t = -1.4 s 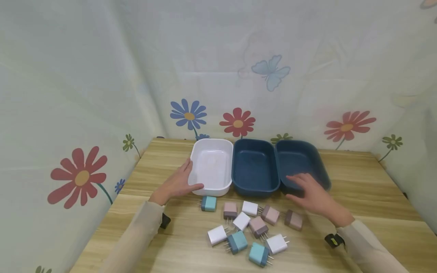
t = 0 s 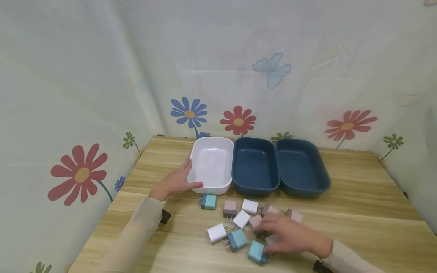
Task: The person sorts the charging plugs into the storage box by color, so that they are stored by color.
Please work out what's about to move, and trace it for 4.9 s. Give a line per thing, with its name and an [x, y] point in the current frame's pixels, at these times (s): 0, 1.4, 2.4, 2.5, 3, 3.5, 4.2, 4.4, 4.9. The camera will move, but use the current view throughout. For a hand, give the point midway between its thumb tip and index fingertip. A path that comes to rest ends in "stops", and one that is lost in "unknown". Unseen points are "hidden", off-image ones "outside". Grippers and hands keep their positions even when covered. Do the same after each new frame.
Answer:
teal charging plug: [257, 253] [258, 253] [252, 213] [252, 210] [248, 197] [244, 179] [235, 167] [234, 165] [227, 160]
right hand: [254, 239] [250, 251] [245, 211] [245, 209] [242, 196] [238, 178] [231, 166] [229, 163] [223, 159]

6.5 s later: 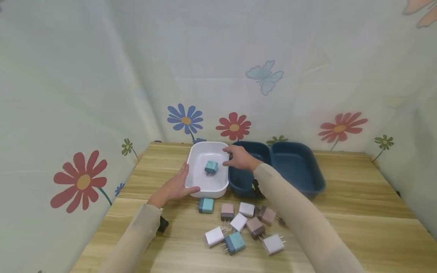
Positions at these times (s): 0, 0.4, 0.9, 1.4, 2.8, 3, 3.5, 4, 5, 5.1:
teal charging plug: [234, 243] [234, 243] [234, 243] [234, 243] [234, 242] [234, 242] [235, 240] [237, 227] [237, 196] [236, 193]
right hand: [218, 156] [224, 158] [228, 171] [230, 197] [229, 239] [229, 239] [231, 237] [234, 223] [232, 194] [232, 192]

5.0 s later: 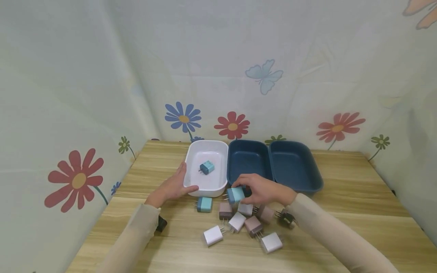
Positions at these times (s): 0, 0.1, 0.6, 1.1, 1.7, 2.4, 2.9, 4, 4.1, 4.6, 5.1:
teal charging plug: [236, 195] [235, 192] [229, 184] [223, 179] [215, 177] [210, 175] [208, 175] [201, 182] stops
right hand: [232, 193] [231, 191] [225, 182] [219, 178] [212, 176] [207, 174] [204, 174] [207, 172] [209, 174] [210, 191] [206, 203]

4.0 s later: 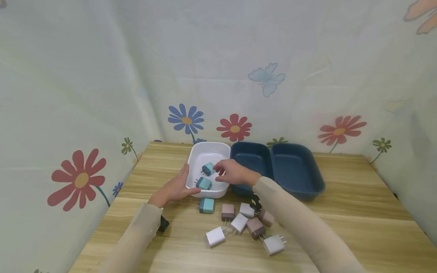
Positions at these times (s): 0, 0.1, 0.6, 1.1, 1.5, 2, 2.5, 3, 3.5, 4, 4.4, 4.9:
teal charging plug: [207, 206] [207, 206] [207, 206] [207, 206] [207, 206] [206, 206] [205, 208] [205, 209] [205, 210] [207, 212] [207, 214] [212, 213]
right hand: [210, 174] [212, 175] [213, 192] [209, 205] [207, 206] [206, 209] [206, 210] [203, 209] [204, 210] [206, 210] [206, 211] [210, 211]

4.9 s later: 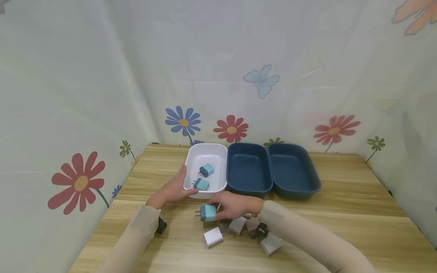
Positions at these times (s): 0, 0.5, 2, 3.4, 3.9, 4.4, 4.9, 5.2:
teal charging plug: [208, 213] [218, 198] [218, 173] [215, 181] stops
right hand: [206, 210] [216, 196] [216, 171] [227, 163] [240, 165] [254, 169] [261, 176] [261, 176]

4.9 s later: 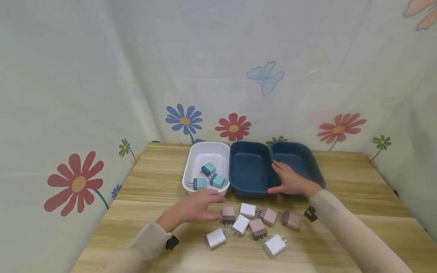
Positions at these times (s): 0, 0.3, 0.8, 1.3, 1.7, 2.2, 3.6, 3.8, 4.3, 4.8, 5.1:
white charging plug: [216, 238] [216, 238] [216, 238] [216, 238] [216, 238] [220, 236] [238, 187] [239, 183] [239, 174] [238, 171] [238, 168]
left hand: [219, 207] [221, 225] [220, 235] [215, 240] [214, 239] [218, 234] [237, 188] [237, 183] [237, 174] [235, 170] [235, 168]

